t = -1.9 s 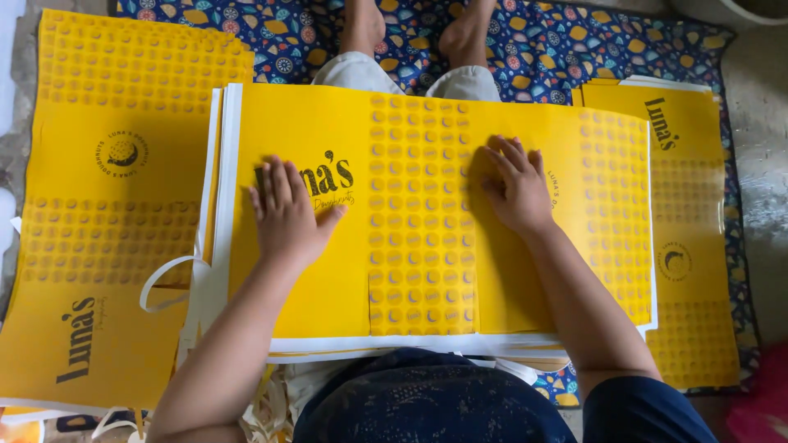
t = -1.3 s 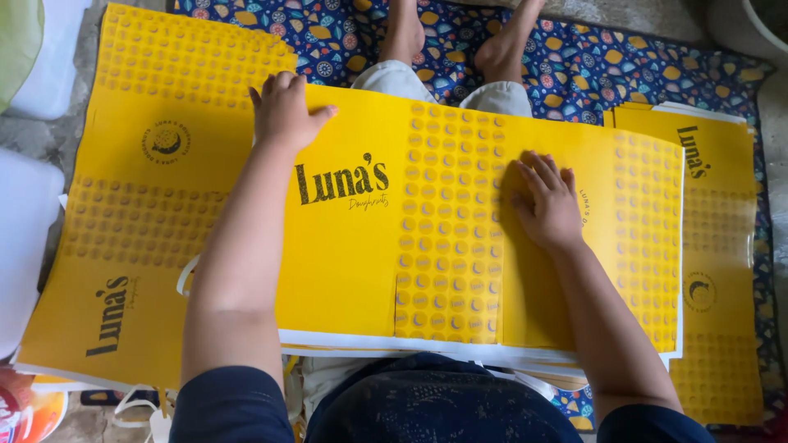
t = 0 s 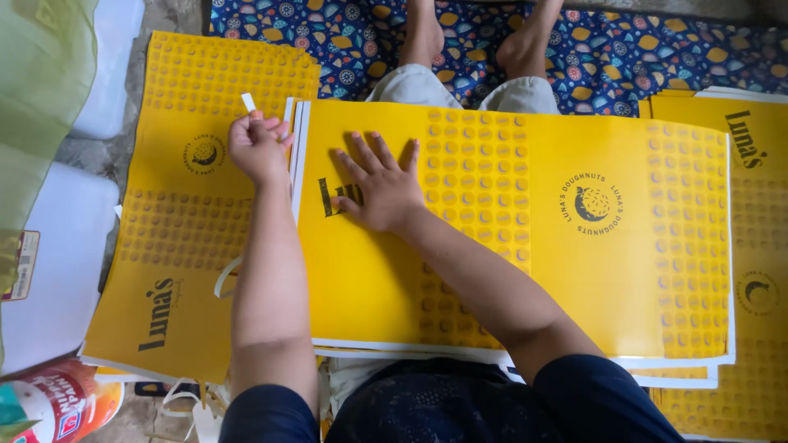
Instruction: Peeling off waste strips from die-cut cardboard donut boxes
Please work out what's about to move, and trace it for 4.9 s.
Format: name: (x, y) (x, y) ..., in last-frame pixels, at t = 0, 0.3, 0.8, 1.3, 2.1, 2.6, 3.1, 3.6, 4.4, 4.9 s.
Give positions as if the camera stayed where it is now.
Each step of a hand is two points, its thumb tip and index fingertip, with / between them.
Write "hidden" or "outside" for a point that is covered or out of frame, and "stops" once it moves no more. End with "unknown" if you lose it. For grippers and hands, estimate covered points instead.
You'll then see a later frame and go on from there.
yellow die-cut donut box sheet: (511, 229) (510, 235) (510, 237) (506, 238) (502, 237) (461, 216) (471, 225) (476, 230) (475, 227) (457, 230)
long white cardboard waste strip: (480, 352) (480, 358) (470, 357) (463, 353) (390, 363) (444, 286) (465, 289) (435, 302) (427, 357) (451, 349)
left hand: (261, 120)/(264, 114) (301, 175)/(290, 175) (266, 225)/(263, 218) (278, 325)/(272, 301) (353, 350)/(411, 319) (389, 266)/(447, 236) (425, 239)/(439, 237) (430, 285)/(442, 252) (473, 342)/(467, 263) (440, 335)/(439, 265)
right hand: (328, 202)/(336, 154) (329, 203)/(337, 157) (332, 205)/(337, 159) (332, 208)/(335, 164) (493, 242)/(493, 199) (441, 222)/(442, 182) (469, 355)/(474, 320) (516, 329)/(502, 324) (564, 349)/(575, 325) (686, 388)/(705, 313)

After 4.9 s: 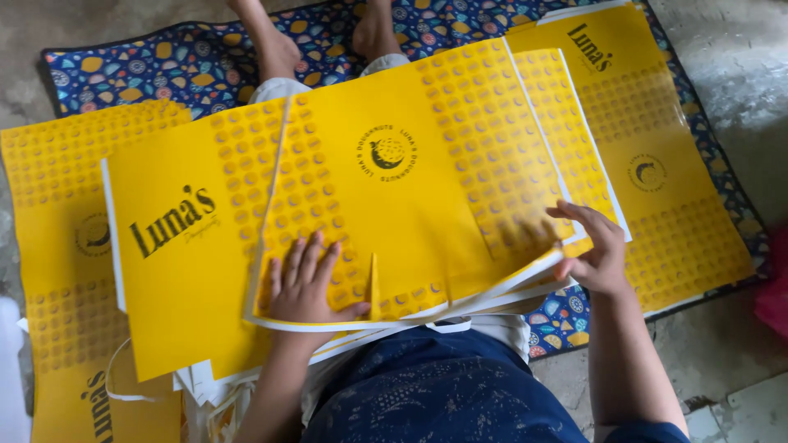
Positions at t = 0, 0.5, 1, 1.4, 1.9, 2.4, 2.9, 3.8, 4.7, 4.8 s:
yellow die-cut donut box sheet: (345, 209) (338, 205) (332, 202) (329, 200) (326, 198) (324, 197) (323, 196) (341, 198) (370, 191) (361, 190)
long white cardboard waste strip: (400, 324) (400, 330) (406, 334) (408, 330) (410, 330) (409, 331) (408, 332) (366, 323) (395, 218) (392, 215)
left hand: (361, 310)/(335, 246) (358, 306)/(329, 248) (347, 311)/(325, 250) (349, 309)/(324, 250) (346, 307)/(322, 249) (346, 305)/(321, 249) (346, 310)/(320, 250) (213, 313)/(249, 281) (204, 230)/(187, 213) (241, 216)/(230, 214)
right hand: (566, 269)/(562, 200) (567, 191)/(569, 204) (540, 138)/(546, 157) (522, 109)/(537, 130) (521, 101)/(535, 123) (511, 99)/(532, 120) (511, 65)/(522, 86) (574, 330)/(491, 320) (596, 180)/(600, 164) (579, 195)/(576, 181)

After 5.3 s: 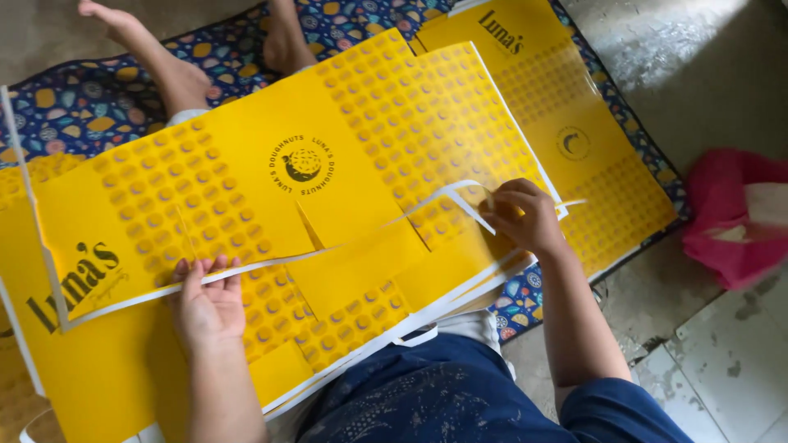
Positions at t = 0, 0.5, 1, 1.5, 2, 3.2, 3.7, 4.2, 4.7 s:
yellow die-cut donut box sheet: (259, 209) (258, 202) (253, 246) stops
long white cardboard waste strip: (320, 252) (320, 248) (340, 279) (346, 250) (344, 244) (335, 200) (269, 295) (286, 314) (294, 304)
left hand: (197, 262)/(187, 264) (194, 263)/(183, 265) (329, 256)/(295, 210) (375, 308)/(322, 209) (350, 268)/(338, 258) (245, 242)/(233, 231) (109, 232)/(111, 250) (288, 315)/(249, 325) (279, 217)/(280, 233)
right hand: (486, 214)/(494, 201) (511, 200)/(508, 187) (367, 302)/(347, 258) (319, 298)/(312, 298) (392, 177)/(390, 174) (565, 126)/(565, 111) (408, 242)/(408, 230) (316, 340)/(315, 322) (343, 340)/(349, 359)

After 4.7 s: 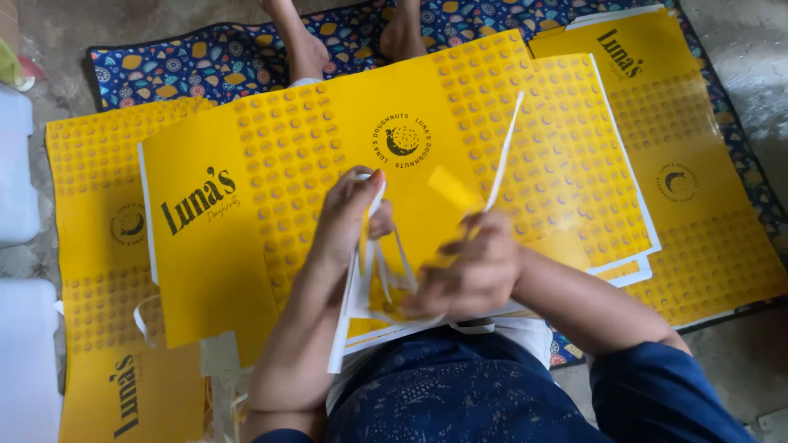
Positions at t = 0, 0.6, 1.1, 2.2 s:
long white cardboard waste strip: (376, 252) (365, 251) (340, 225) (413, 257)
left hand: (378, 175)/(375, 189) (349, 174)/(363, 188) (365, 216)/(333, 179) (436, 272)/(446, 243)
right hand: (414, 292)/(416, 312) (397, 316)/(384, 323) (374, 273)/(359, 216) (415, 250)/(414, 226)

